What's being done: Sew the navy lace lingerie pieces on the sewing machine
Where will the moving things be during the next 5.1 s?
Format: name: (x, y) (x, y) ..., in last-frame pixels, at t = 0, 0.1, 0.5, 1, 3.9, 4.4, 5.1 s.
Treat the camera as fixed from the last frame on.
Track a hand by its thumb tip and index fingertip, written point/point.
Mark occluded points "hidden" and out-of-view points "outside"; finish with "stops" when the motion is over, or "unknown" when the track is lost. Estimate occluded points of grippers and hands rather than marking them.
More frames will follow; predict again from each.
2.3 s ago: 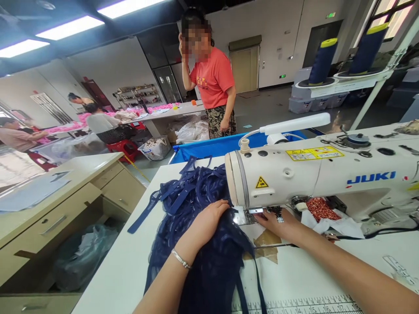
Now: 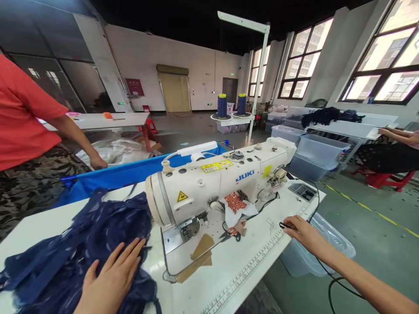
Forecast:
pile of navy lace lingerie: (88, 249) (88, 249) (88, 249) outside hidden hidden hidden
black and orange scissors: (232, 234) (232, 234) (234, 234) (195, 256) hidden hidden (276, 221)
right hand: (286, 227)/(283, 224) (285, 227)/(285, 227) (241, 235)/(231, 231) (190, 260)/(186, 262) unknown

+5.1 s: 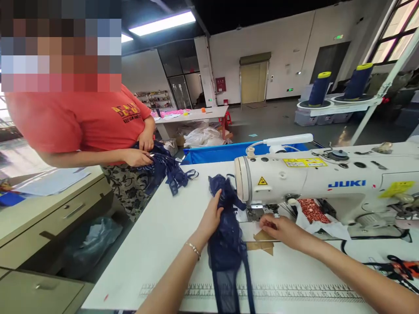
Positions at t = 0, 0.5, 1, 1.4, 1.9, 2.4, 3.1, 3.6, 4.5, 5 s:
left hand: (219, 206)/(219, 189) (231, 211)/(230, 204) (227, 191)/(232, 184) (249, 218)/(252, 218) (250, 220)/(253, 221) (240, 216)/(242, 216) (240, 213)/(242, 214) (250, 219)/(249, 220) (250, 223)/(250, 219) (241, 214)/(241, 216)
right hand: (263, 228)/(262, 231) (254, 212)/(254, 216) (255, 211)/(253, 212) (251, 220)/(250, 223) (251, 218)/(252, 221) (260, 212)/(259, 211) (257, 220)/(250, 221) (249, 214)/(253, 223) (258, 215)/(259, 220) unknown

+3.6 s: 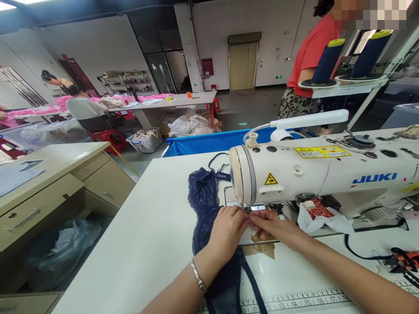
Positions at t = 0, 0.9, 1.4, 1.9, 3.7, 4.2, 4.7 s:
left hand: (247, 219)/(247, 220) (248, 224)/(247, 219) (237, 214)/(237, 215) (239, 221)/(245, 215) (240, 220)/(248, 211) stops

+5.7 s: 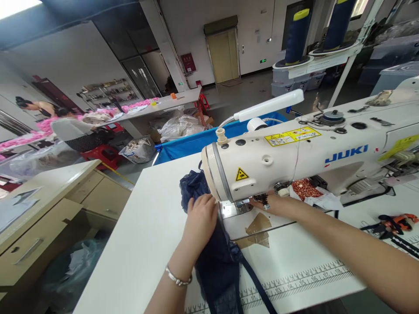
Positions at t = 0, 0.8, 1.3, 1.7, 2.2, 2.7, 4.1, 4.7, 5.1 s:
navy lace bra: (213, 240) (232, 237) (235, 239) (238, 235) stops
left hand: (216, 207)/(219, 206) (239, 216)/(236, 206) (232, 215)/(235, 206) (233, 216)/(238, 206) (231, 212)/(238, 207) stops
right hand: (255, 201)/(248, 201) (255, 201)/(253, 203) (246, 204)/(247, 201) (250, 205)/(244, 201) unknown

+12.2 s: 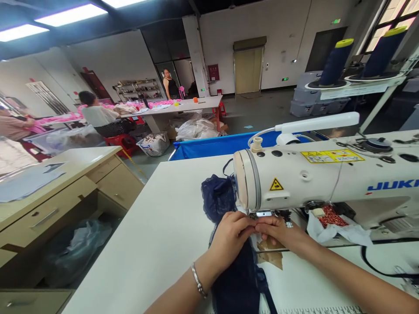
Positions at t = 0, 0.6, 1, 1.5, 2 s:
left hand: (254, 227)/(257, 227) (251, 226)/(254, 226) (252, 228)/(253, 226) (246, 224)/(250, 220) (245, 229)/(252, 219)

